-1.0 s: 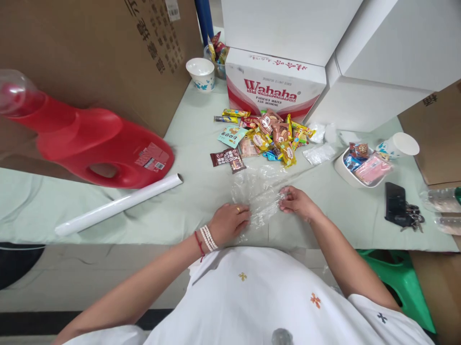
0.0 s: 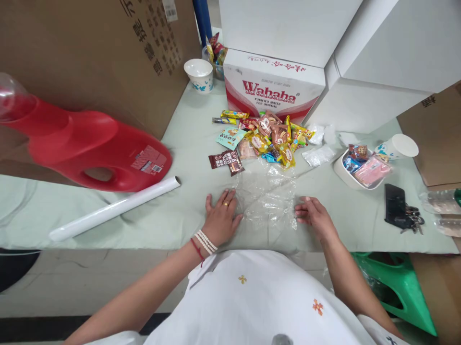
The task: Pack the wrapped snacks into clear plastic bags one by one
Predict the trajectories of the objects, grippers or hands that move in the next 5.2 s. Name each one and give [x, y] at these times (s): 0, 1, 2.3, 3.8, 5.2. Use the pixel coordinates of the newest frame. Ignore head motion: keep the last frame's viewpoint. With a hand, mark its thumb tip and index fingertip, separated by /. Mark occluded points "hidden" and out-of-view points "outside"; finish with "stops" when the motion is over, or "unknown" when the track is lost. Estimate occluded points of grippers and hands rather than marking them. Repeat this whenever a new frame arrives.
clear plastic bag: [267, 203] [270, 210] [259, 196] [251, 207] [263, 201]
yellow wrapped snack: [286, 154] [302, 160] [261, 205] [254, 206] [262, 200]
left hand: [240, 214]/[241, 202] [239, 221]/[240, 200] [230, 197]/[230, 205] [227, 191]/[230, 183] [260, 216]/[261, 206]
right hand: [300, 198]/[299, 199] [302, 172]/[305, 163] [281, 202]/[281, 207] [256, 221]/[244, 217] [264, 210]/[261, 198]

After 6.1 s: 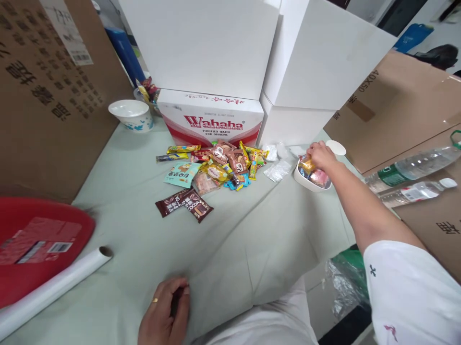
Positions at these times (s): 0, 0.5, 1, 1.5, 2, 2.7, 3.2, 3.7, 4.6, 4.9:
clear plastic bag: [277, 170] [274, 172] [277, 169] [256, 205] [236, 171] [224, 217] [234, 212] [229, 225] [236, 215] [227, 215]
left hand: [185, 292]/[187, 283] [184, 294]/[187, 287] [205, 252]/[209, 252] [234, 225]/[236, 225] [228, 226]/[228, 227] [230, 226]/[225, 231] [220, 222]/[216, 221] [235, 234]/[237, 229] [196, 216]/[197, 217] [193, 211]/[190, 214]
right hand: [307, 153]/[309, 157] [279, 177]/[280, 174] [278, 173]/[277, 176] [264, 205]/[262, 206] [241, 167]/[243, 167] [238, 211]/[239, 209] [254, 210]/[259, 209] [234, 218]/[243, 220] [273, 193]/[276, 195] [258, 208]/[259, 201]

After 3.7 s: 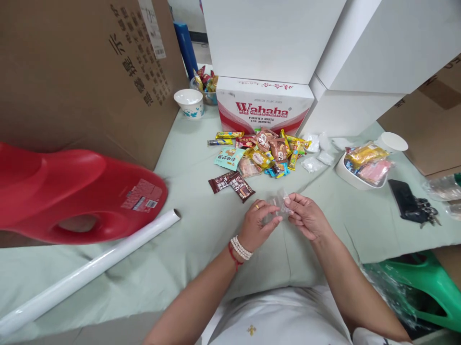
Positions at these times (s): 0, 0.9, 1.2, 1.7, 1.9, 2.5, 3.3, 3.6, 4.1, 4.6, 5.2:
clear plastic bag: [278, 206] [285, 198] [275, 198] [266, 195] [268, 185] [273, 220] [274, 216] [271, 222] [270, 217] [265, 212] [272, 206]
left hand: [280, 216]/[281, 212] [250, 193]/[247, 196] [246, 189]/[241, 192] [234, 184]/[234, 185] [264, 199]/[264, 202] [258, 193]/[255, 204] [260, 195]/[266, 205] [262, 195]/[268, 207] [252, 192]/[253, 196] [241, 188]/[240, 194] [240, 189]/[236, 194]
right hand: [284, 200]/[289, 205] [321, 182]/[323, 185] [303, 196]/[302, 189] [286, 194]/[290, 195] [283, 188]/[288, 190] [295, 182]/[302, 192] [308, 185]/[306, 183] [283, 181]/[280, 178] [288, 186]/[284, 186] [283, 186]/[281, 184] [301, 197]/[301, 199]

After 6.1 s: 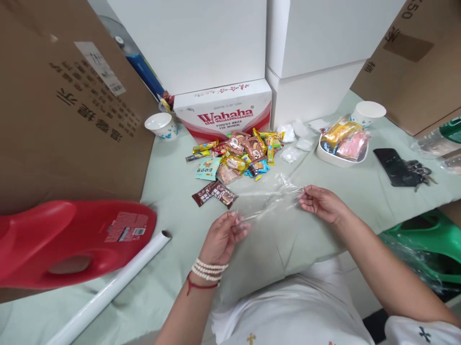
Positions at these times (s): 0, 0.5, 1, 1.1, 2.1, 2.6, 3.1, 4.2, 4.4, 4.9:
clear plastic bag: [270, 201] [260, 220] [282, 233] [275, 233] [264, 242] [271, 243] [266, 246] [257, 220] [257, 218] [256, 228]
dark brown snack packets: [215, 195] [215, 195] [215, 195] [215, 195] [220, 193] [290, 203] [252, 232] [261, 231] [261, 231] [256, 228]
left hand: [239, 213]/[235, 221] [232, 226]/[226, 215] [262, 271]/[253, 236] [265, 273]/[256, 241] [256, 264]/[252, 239] [251, 258]/[244, 232] [232, 277]/[234, 251] [225, 223]/[218, 212] [234, 222]/[212, 202] [218, 238]/[225, 241]
right hand: [301, 190]/[304, 191] [287, 202]/[290, 190] [308, 187]/[309, 185] [265, 184]/[266, 184] [228, 201]/[222, 189] [296, 215]/[290, 202] [262, 239]/[253, 224] [259, 202]/[256, 183] [252, 205]/[252, 201] [267, 243]/[246, 241]

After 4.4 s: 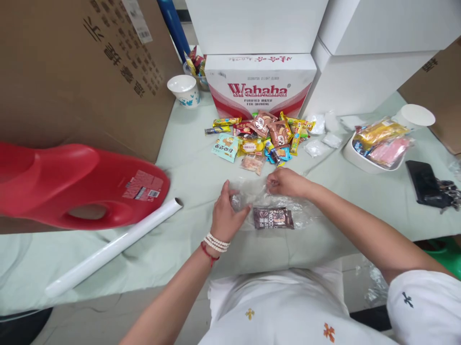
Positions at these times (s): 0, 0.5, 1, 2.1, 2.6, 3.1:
clear plastic bag: [271, 205] [268, 215] [270, 217] [258, 209] [274, 210] [419, 145]
dark brown snack packets: [273, 218] [268, 215] [266, 215] [257, 208] [271, 212] [420, 145]
left hand: [247, 204]/[228, 180] [230, 216]/[237, 221] [243, 222]/[235, 226] [261, 211]/[253, 199] [273, 212]/[265, 213] [243, 226]/[238, 223]
right hand: [268, 192]/[267, 187] [277, 231]/[256, 225] [273, 237]/[260, 232] [266, 207]/[262, 209] [269, 224]/[262, 209] [443, 126]/[445, 120]

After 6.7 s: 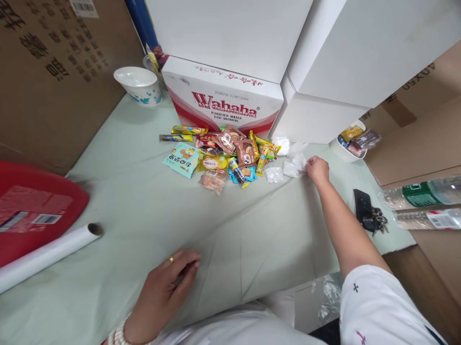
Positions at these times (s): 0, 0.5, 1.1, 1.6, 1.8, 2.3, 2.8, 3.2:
clear plastic bag: [300, 161] [306, 172] [298, 165] [204, 228] [205, 224] [211, 241] [197, 228] [196, 225]
left hand: [196, 265]/[202, 264] [240, 229]/[240, 229] [239, 232]/[238, 231] [223, 219]/[219, 219] [216, 217]/[214, 217] [235, 229]/[225, 211] [207, 210]/[211, 217] [202, 204]/[204, 213]
right hand: [306, 167]/[305, 163] [320, 172]/[317, 169] [310, 166]/[311, 170] [242, 220]/[245, 223] [260, 216]/[265, 216] [247, 218]/[252, 223] [243, 217]/[245, 206] [231, 221]/[238, 217]

